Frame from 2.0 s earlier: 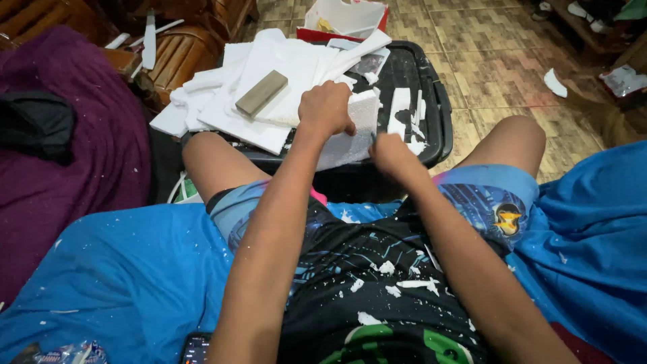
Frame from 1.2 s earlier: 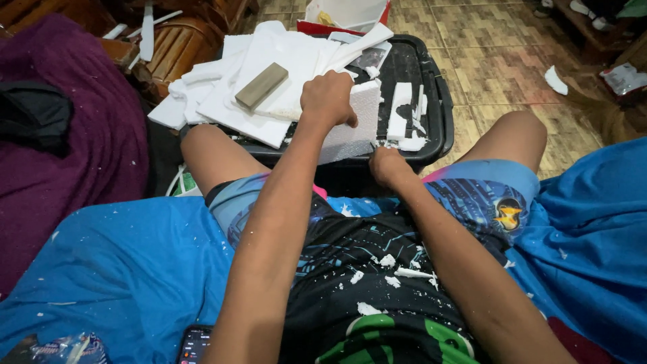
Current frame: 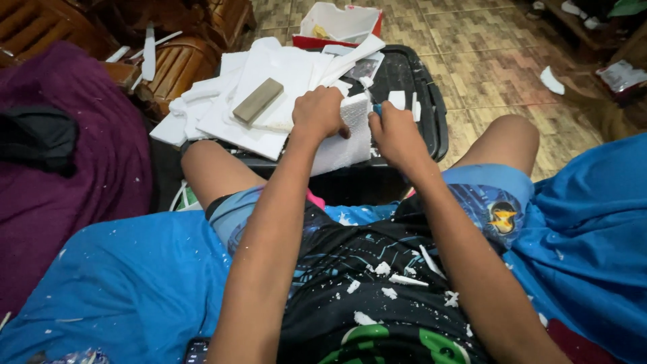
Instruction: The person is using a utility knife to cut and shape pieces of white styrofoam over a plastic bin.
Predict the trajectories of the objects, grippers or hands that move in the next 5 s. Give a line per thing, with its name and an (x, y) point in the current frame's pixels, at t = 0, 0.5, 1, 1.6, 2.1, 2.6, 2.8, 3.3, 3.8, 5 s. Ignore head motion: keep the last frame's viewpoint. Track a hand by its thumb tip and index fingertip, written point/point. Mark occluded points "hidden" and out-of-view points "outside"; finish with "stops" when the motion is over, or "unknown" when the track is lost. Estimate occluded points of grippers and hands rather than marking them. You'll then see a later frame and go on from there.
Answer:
blue utility knife: (377, 108) (367, 147) (370, 156) (372, 136) (373, 114) (366, 157) (370, 155) (382, 148) (369, 150) (392, 153)
left hand: (345, 132)/(338, 112) (344, 134)/(337, 117) (342, 131)/(336, 115) (341, 129)/(335, 112) (342, 130)/(336, 116) (343, 132)/(336, 117) (342, 131)/(335, 116) (342, 131)/(335, 115) (342, 130)/(336, 115) (338, 146)/(330, 129)
right hand: (371, 114)/(381, 124) (363, 159)/(372, 165) (367, 170)/(374, 173) (373, 169)/(386, 174) (370, 120)/(378, 129) (364, 169)/(373, 176) (367, 177)/(375, 181) (377, 155)/(388, 165) (366, 159)/(376, 166) (381, 165)/(390, 161)

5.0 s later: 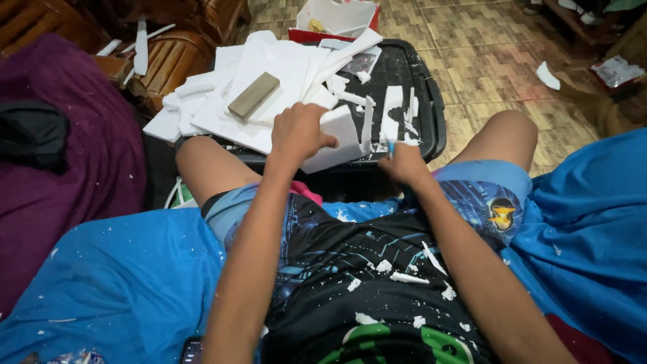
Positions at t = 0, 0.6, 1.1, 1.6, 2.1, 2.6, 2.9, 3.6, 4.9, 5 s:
white rectangular styrofoam sheet: (332, 140) (326, 147) (333, 134) (358, 146) (366, 151) (368, 151) (405, 206) (394, 262) (435, 310) (436, 310)
blue utility knife: (391, 150) (416, 151) (418, 154) (410, 145) (410, 145) (416, 140) (476, 114) (485, 240) (461, 337) (466, 336)
long thin styrofoam strip: (367, 125) (443, 105) (407, 119) (409, 100) (368, 132) (335, 158) stops
left hand: (337, 143)/(329, 124) (320, 157)/(305, 150) (322, 157)/(330, 137) (351, 182)/(374, 158) (355, 183)/(367, 155) (361, 193)/(364, 153) (394, 325)/(411, 173) (384, 163)/(416, 194) (447, 222)/(431, 254) (449, 226)/(433, 253)
right hand: (380, 161)/(389, 157) (403, 124)/(410, 122) (408, 116)/(406, 128) (399, 106)/(400, 119) (402, 107)/(402, 118) (410, 98)/(407, 117) (449, 116)/(450, 113) (455, 255)/(460, 259) (462, 344)/(516, 355) (475, 341)/(524, 347)

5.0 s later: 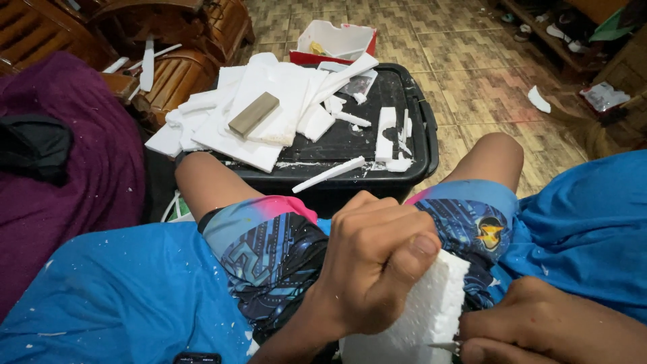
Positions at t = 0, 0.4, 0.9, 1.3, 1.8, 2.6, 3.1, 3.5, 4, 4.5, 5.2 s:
white rectangular styrofoam sheet: (417, 315) (416, 320) (422, 326) (421, 321) (424, 324) (429, 323) (442, 325) (441, 326) (446, 327) (448, 327) (397, 304)
blue utility knife: (452, 347) (450, 346) (439, 327) (454, 327) (450, 328) (468, 316) (466, 311) (468, 308) (485, 312) (483, 296) (481, 277)
left hand: (427, 236)/(416, 263) (424, 241)/(410, 272) (434, 244)/(423, 272) (421, 239)/(413, 270) (423, 237)/(418, 273) (424, 234)/(424, 271) (439, 238)/(436, 271) (439, 242)/(433, 275) (443, 247)/(436, 279) (448, 246)/(438, 281) (387, 220)/(393, 256)
right hand: (460, 351)/(508, 358) (458, 350)/(509, 360) (451, 340)/(505, 355) (463, 336)/(515, 347) (457, 333)/(510, 349) (466, 316)/(533, 346) (467, 313)/(527, 344) (477, 312)/(519, 352) (475, 312)/(550, 353) (496, 294)/(539, 336) (489, 257)/(445, 279)

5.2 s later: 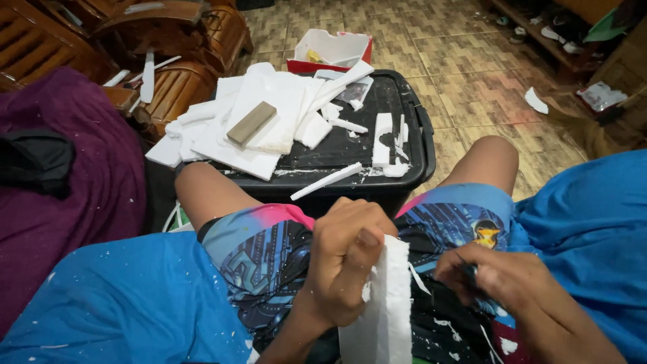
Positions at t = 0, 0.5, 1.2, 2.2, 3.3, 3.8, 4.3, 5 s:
white rectangular styrofoam sheet: (384, 308) (392, 316) (398, 320) (394, 323) (400, 315) (368, 296) (336, 258) (354, 278)
blue utility knife: (473, 281) (451, 267) (437, 270) (454, 298) (446, 302) (436, 272) (403, 206) (360, 183)
left hand: (372, 226)/(383, 261) (387, 233)/(385, 266) (395, 243)/(391, 272) (392, 247)/(388, 274) (391, 234)/(399, 265) (343, 205)/(371, 239) (284, 148)/(327, 183) (338, 171)/(352, 206)
right hand: (480, 261)/(439, 284) (451, 273)/(444, 277) (445, 275)/(447, 279) (461, 296)/(461, 298) (451, 304)/(448, 309) (435, 275)/(443, 294) (390, 204)/(392, 223) (361, 182)/(383, 220)

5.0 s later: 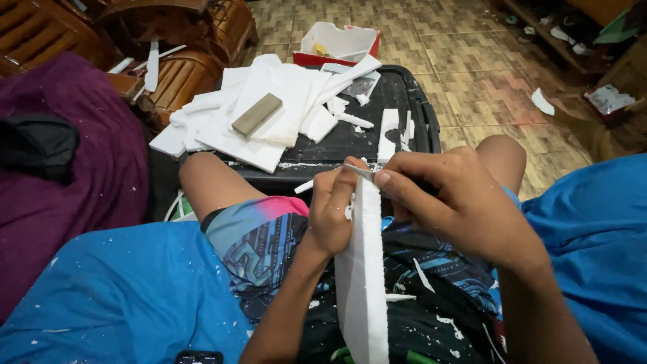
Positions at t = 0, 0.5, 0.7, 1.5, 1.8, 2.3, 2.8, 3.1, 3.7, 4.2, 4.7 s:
blue utility knife: (374, 176) (381, 202) (383, 206) (402, 181) (381, 187) (384, 212) (396, 228) (422, 250) (396, 210) (391, 224) (407, 247)
left hand: (350, 164)/(363, 199) (349, 160)/(361, 197) (350, 161)/(361, 199) (353, 164)/(364, 200) (353, 166)/(363, 203) (354, 165)/(364, 204) (355, 163)/(360, 203) (346, 161)/(351, 200) (364, 166)/(362, 207) (362, 165)/(364, 207) (370, 170)/(373, 212)
right hand: (375, 176)/(395, 214) (380, 201)/(402, 231) (386, 210)/(414, 239) (407, 192)/(415, 219) (385, 194)/(397, 224) (386, 215)/(406, 244) (400, 231)/(405, 254) (422, 253)/(444, 276) (401, 213)/(412, 238) (392, 228)/(405, 251) (407, 247)/(437, 275)

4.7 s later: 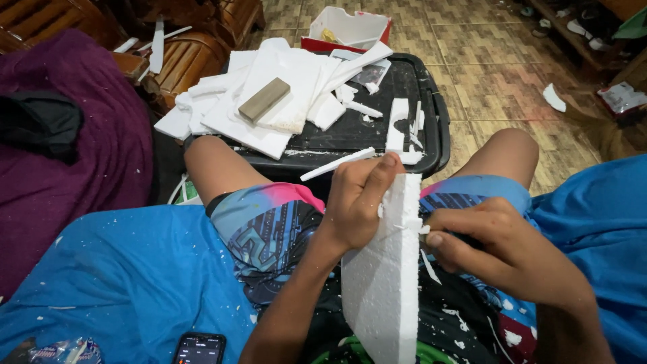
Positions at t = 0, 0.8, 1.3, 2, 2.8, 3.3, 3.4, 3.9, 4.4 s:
blue utility knife: (424, 237) (426, 208) (418, 222) (421, 252) (424, 217) (419, 253) (419, 257) (427, 273) (433, 287)
left hand: (390, 155)/(389, 199) (386, 156)/(384, 197) (389, 156)/(386, 197) (387, 156)/(379, 199) (393, 158)/(373, 200) (392, 157)/(369, 196) (392, 157)/(372, 198) (392, 158)/(375, 199) (401, 159)/(381, 201)
right hand: (425, 236)/(454, 266) (435, 212)/(433, 231) (417, 224)/(434, 246) (423, 253)/(451, 275) (429, 224)/(443, 244) (419, 257)/(428, 275) (417, 258)/(434, 281) (427, 275)/(459, 295) (431, 290)/(470, 309)

